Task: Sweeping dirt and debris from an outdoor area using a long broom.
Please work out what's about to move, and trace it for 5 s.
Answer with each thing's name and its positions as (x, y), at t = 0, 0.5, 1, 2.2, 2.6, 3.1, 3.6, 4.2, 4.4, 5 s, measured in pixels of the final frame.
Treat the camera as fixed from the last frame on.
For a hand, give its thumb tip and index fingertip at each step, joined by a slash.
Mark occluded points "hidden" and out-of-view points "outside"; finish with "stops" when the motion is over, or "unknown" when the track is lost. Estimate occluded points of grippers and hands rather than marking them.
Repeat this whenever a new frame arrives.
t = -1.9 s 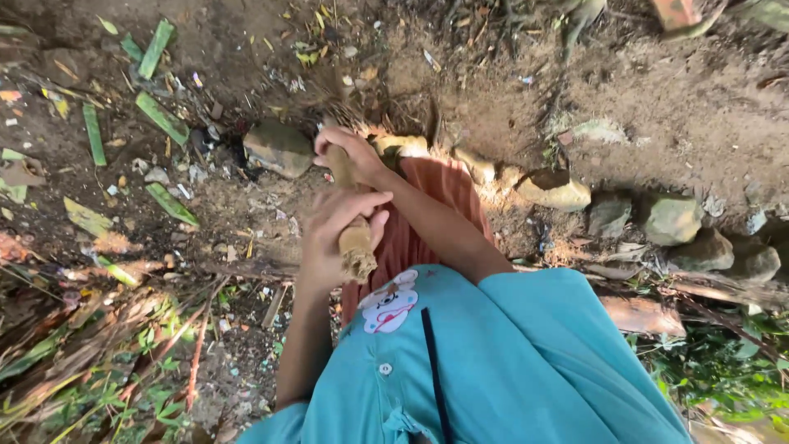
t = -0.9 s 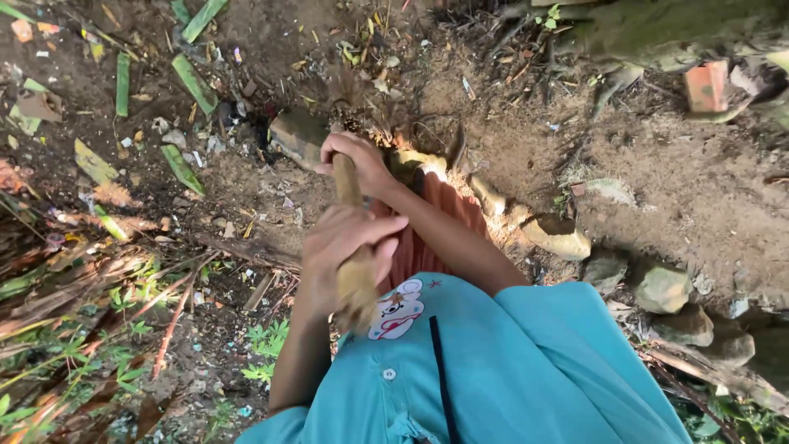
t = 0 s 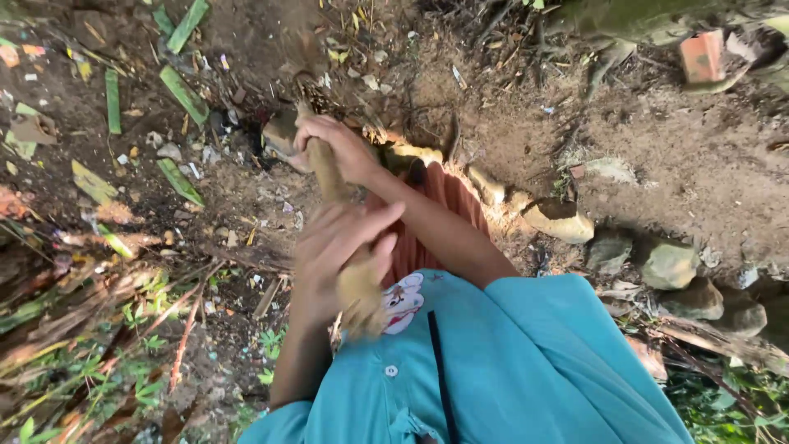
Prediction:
long wooden-handled broom: (325, 170) (460, 164) (382, 135) (416, 130) (439, 116) (306, 85) (494, 76) (512, 25) (528, 16) (489, 36)
left hand: (396, 235)/(396, 203) (451, 188)/(455, 169) (459, 189)/(462, 158) (476, 191)/(480, 166) (443, 145)/(445, 125) (354, 123)/(342, 95) (472, 80)/(471, 58) (628, 28)/outside outside (575, 20)/outside
right hand: (292, 160)/(301, 147) (445, 148)/(448, 143) (336, 136)/(346, 122) (369, 126)/(385, 113) (426, 111)/(426, 103) (288, 103)/(297, 84) (480, 85)/(491, 73) (455, 54)/(469, 50) (476, 46)/(494, 36) (443, 71)/(451, 50)

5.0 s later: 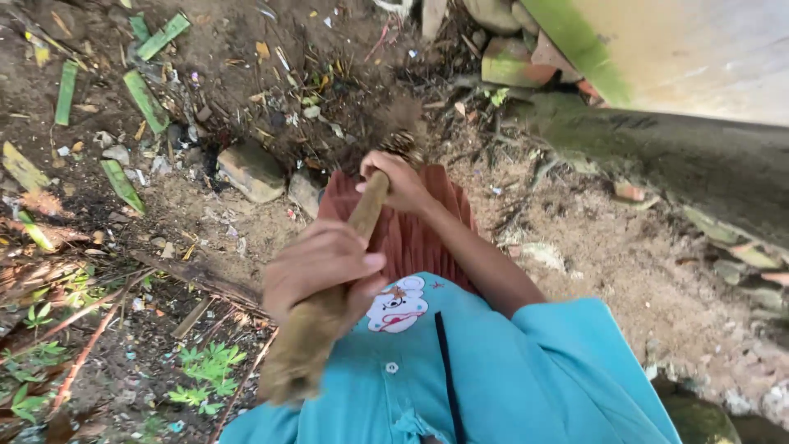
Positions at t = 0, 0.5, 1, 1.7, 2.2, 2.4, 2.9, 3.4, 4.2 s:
long wooden-handled broom: (371, 201) (394, 185) (425, 191) (386, 196) (341, 181) (340, 197) (343, 177) (363, 182) (352, 179)
left hand: (385, 266)/(372, 252) (390, 221)/(387, 201) (406, 226)/(405, 207) (359, 238)/(351, 224) (353, 225)/(345, 207) (359, 251)/(345, 244) (358, 215)/(353, 202) (345, 212)/(338, 203) (361, 216)/(350, 205)
right hand: (355, 190)/(366, 174) (383, 184)/(384, 175) (412, 181)/(419, 178) (378, 188)/(391, 182) (332, 175)/(331, 168) (332, 188)/(338, 176) (333, 167)/(335, 160) (359, 180)/(359, 173) (348, 172)/(352, 166)

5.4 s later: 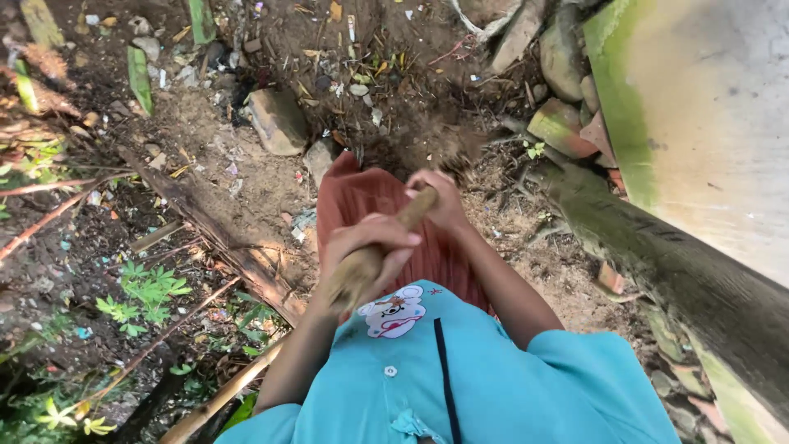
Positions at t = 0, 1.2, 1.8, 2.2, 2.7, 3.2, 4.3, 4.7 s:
long wooden-handled broom: (418, 207) (397, 171) (475, 120) (382, 23) (469, 37) outside outside outside
left hand: (412, 249)/(411, 237) (435, 223)/(442, 208) (468, 144)/(482, 121) (469, 32)/outside (449, 14)/outside outside outside outside
right hand: (402, 193)/(408, 187) (369, 150)/(374, 139) (457, 117)/(460, 114) (360, 48)/(366, 38) (454, 60)/(459, 49) (359, 1)/(371, 4) outside outside

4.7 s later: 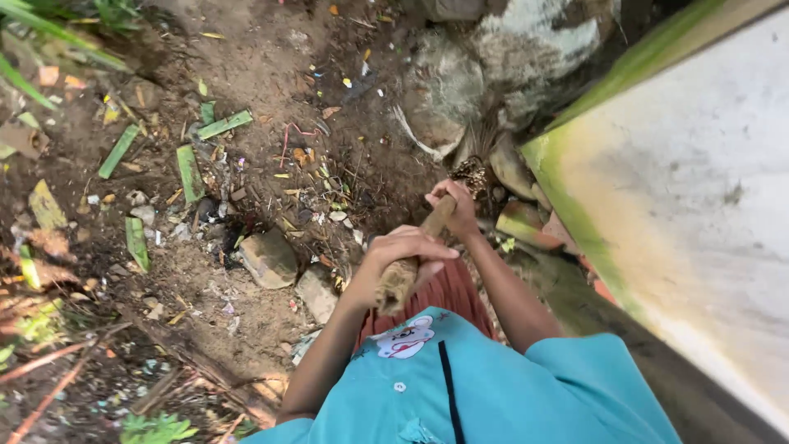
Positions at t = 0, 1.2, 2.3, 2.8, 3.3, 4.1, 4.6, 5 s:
long wooden-handled broom: (439, 216) (430, 231) (466, 205) (413, 228) (424, 230) (423, 226) (376, 208) (442, 225)
left hand: (437, 264)/(445, 252) (429, 255)/(436, 234) (469, 238)/(477, 221) (457, 291)/(469, 267) (414, 254)/(417, 240) (404, 244)/(405, 227) (430, 268)/(435, 244) (451, 323)/(449, 317)
right hand: (424, 194)/(432, 192) (413, 224)/(417, 226) (447, 193)/(453, 191) (381, 218)/(384, 210) (412, 220)/(416, 220) (402, 223)/(407, 219) (349, 200)/(358, 194) (412, 193)/(423, 186)

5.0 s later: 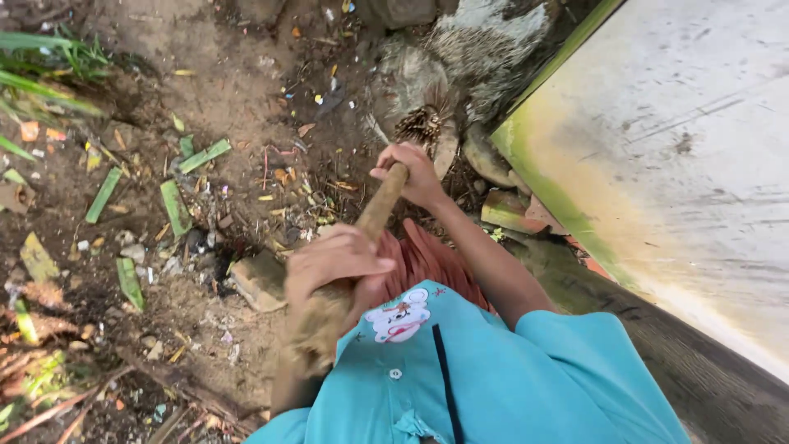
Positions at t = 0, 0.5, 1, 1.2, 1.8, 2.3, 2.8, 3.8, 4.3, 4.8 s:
long wooden-handled broom: (388, 192) (425, 237) (409, 266) (409, 279) (404, 247) (352, 238) (402, 223) (400, 219) (420, 215) (351, 224)
left hand: (385, 269)/(380, 260) (429, 315)/(444, 302) (399, 348)/(414, 336) (401, 347)/(416, 336) (386, 303)/(396, 291) (360, 287)/(364, 261) (385, 252)/(390, 230) (402, 246)/(409, 223) (414, 245)/(417, 232) (372, 269)/(369, 238)
right hand: (369, 174)/(380, 167) (410, 207)/(420, 206) (401, 231)/(409, 230) (400, 251)/(414, 247) (403, 224)/(407, 224) (342, 233)/(340, 229) (397, 228)/(397, 219) (388, 218)/(385, 216) (420, 219)/(414, 208) (337, 226)/(340, 217)

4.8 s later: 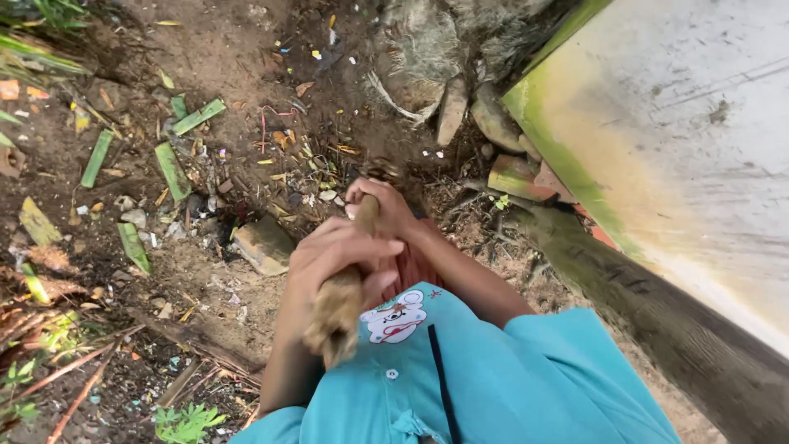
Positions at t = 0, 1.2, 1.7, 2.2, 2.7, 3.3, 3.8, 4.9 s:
long wooden-handled broom: (367, 215) (362, 191) (260, 177) (267, 172) (207, 137) (316, 211) (289, 158) (304, 202)
left hand: (397, 274)/(395, 245) (345, 201)/(339, 182) (263, 211)/(241, 186) (250, 183)/(236, 165) (140, 122)/(103, 132) (294, 165)/(273, 174) (308, 190)/(297, 200) (280, 153)/(267, 162)
right hand: (348, 210)/(352, 200) (365, 200)/(358, 193) (266, 181)/(273, 176) (279, 172)/(280, 176) (249, 149)/(242, 141) (348, 216)/(346, 222) (316, 161)/(306, 147) (351, 216)/(333, 209)

